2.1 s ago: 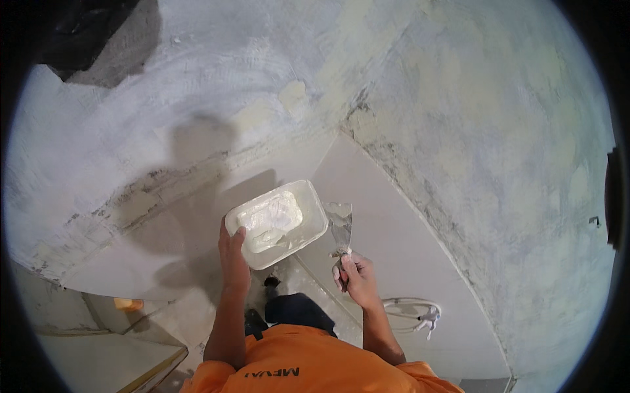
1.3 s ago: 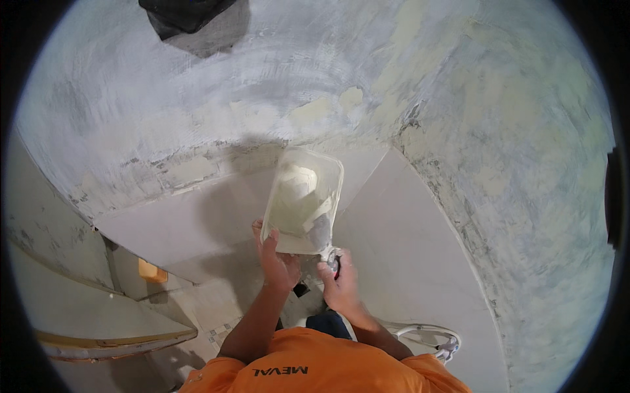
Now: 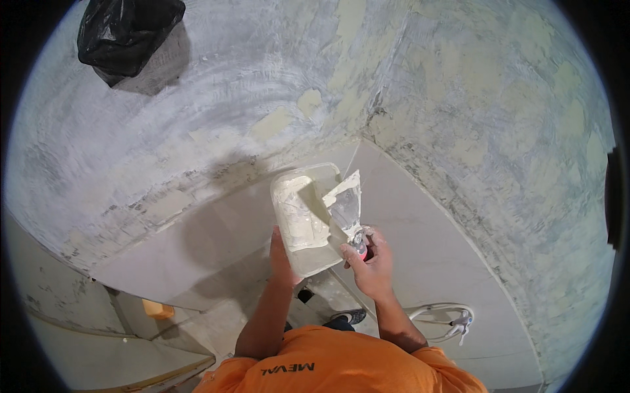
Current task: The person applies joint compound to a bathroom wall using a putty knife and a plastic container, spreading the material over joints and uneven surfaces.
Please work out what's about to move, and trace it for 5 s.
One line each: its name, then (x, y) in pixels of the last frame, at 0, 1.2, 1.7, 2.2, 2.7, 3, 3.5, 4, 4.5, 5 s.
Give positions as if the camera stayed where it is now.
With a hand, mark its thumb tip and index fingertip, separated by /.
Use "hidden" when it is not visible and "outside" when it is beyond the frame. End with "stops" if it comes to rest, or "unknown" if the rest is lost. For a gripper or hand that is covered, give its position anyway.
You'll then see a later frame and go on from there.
white plastic container of joint compound: (309, 219) (275, 201) (268, 206) (261, 214) (272, 216) (268, 218) (300, 224) (287, 215) (293, 228) (280, 229)
metal putty knife with black and red handle: (351, 222) (342, 249) (330, 266) (353, 256) (324, 269) (331, 242) (324, 248) (344, 229) (334, 245) (311, 246)
left hand: (276, 227)/(298, 211) (256, 219)/(260, 195) (240, 218)/(254, 196) (228, 232)/(239, 208) (248, 225)/(251, 209) (238, 228)/(249, 215) (277, 225)/(283, 211) (256, 218)/(275, 207) (271, 228)/(271, 212) (250, 231)/(267, 218)
right hand: (345, 247)/(352, 236) (356, 259)/(338, 277) (345, 270)/(336, 285) (370, 274)/(367, 260) (343, 284)/(336, 269) (351, 262)/(347, 248) (335, 260)/(333, 251) (362, 245)/(355, 247) (351, 260)/(352, 258) (328, 259)/(334, 262)

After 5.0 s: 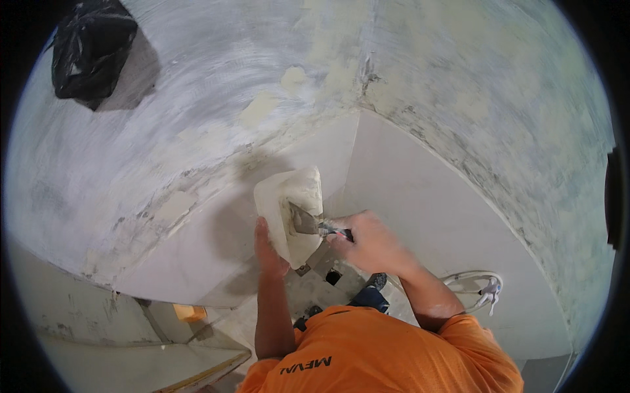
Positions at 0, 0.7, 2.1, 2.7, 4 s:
white plastic container of joint compound: (288, 213) (303, 210) (303, 184) (243, 145) (240, 174)
metal putty knife with black and red handle: (318, 226) (348, 191) (394, 118) (342, 5) (339, 57)
left hand: (258, 219)/(274, 204) (263, 214)/(290, 201) (270, 196)/(287, 184) (200, 170)/(224, 143) (207, 201)/(225, 179)
right hand: (338, 237)/(345, 241) (362, 219)/(354, 215) (406, 137)/(401, 148) (336, 27)/(358, 16) (334, 88)/(357, 64)

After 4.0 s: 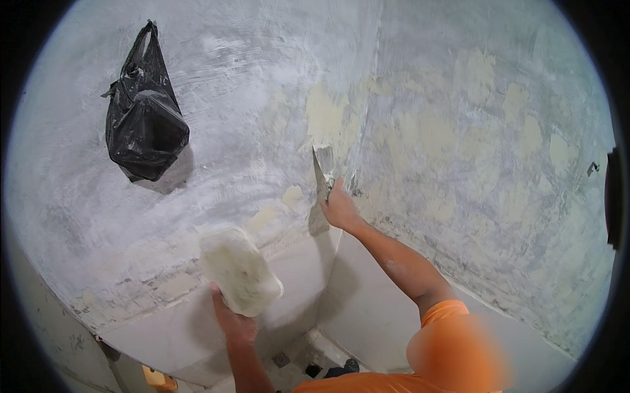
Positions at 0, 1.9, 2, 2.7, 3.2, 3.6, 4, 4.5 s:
white plastic container of joint compound: (240, 269) (247, 282) (244, 283) (237, 277) (211, 292) (230, 297) (228, 301) (227, 304)
metal putty knife with black and red handle: (328, 174) (320, 187) (315, 174) (301, 221) (285, 218) (295, 294) (287, 306) (287, 312)
left hand: (210, 287)/(226, 271) (217, 293)/(233, 278) (215, 294)/(230, 279) (211, 289)/(226, 275) (187, 308)/(200, 291) (204, 310)/(218, 294) (201, 314)/(215, 299) (199, 316)/(214, 299)
right hand: (322, 202)/(342, 180) (321, 217)/(335, 195) (317, 207)/(332, 184) (310, 250)/(320, 226) (290, 247)/(298, 231) (302, 310)/(303, 319) (299, 313)/(289, 329) (297, 318)/(289, 331)

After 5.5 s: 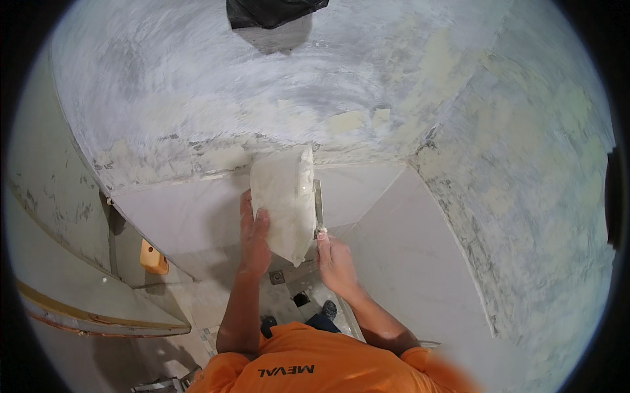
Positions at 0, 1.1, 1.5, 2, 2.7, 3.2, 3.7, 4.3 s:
white plastic container of joint compound: (285, 203) (259, 209) (254, 214) (269, 207) (270, 211) (260, 208) (261, 190) (267, 183)
metal putty knife with black and red handle: (320, 221) (280, 210) (277, 253) (327, 231) (306, 261) (313, 271) (350, 206) (349, 98)
left hand: (262, 208)/(260, 189) (214, 218)/(238, 194) (219, 223)/(239, 199) (236, 208)/(258, 196) (238, 217)/(251, 205) (225, 204)/(244, 194) (225, 197)/(250, 184) (230, 194)/(254, 181)
right hand: (323, 235)/(318, 247) (300, 247)/(299, 218) (301, 281)/(295, 258) (345, 249)/(335, 243) (327, 282)/(323, 265) (336, 274)/(334, 269) (372, 215)/(355, 228) (362, 105)/(374, 117)

